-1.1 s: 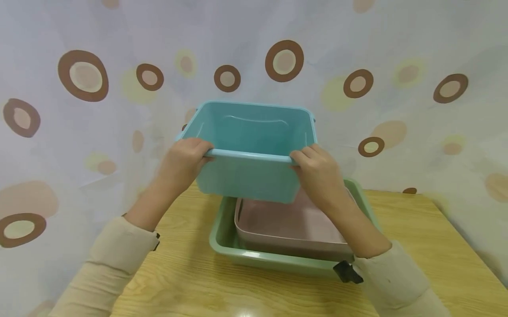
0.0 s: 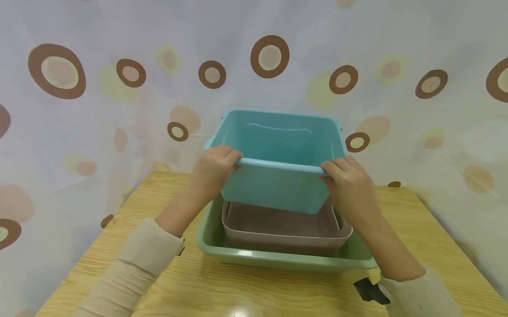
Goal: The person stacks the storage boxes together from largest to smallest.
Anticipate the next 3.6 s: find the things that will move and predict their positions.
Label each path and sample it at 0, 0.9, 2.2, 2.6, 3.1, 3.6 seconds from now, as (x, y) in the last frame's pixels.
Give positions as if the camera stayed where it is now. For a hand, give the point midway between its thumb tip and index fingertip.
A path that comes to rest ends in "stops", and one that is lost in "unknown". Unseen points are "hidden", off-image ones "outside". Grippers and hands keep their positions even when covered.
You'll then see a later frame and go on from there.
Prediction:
light blue plastic storage box: (279, 161) (297, 170) (291, 185) (289, 188) (288, 192) hidden
left hand: (248, 163) (267, 174) (265, 193) (265, 198) (263, 206) unknown
right hand: (325, 172) (346, 187) (343, 202) (339, 207) (336, 213) unknown

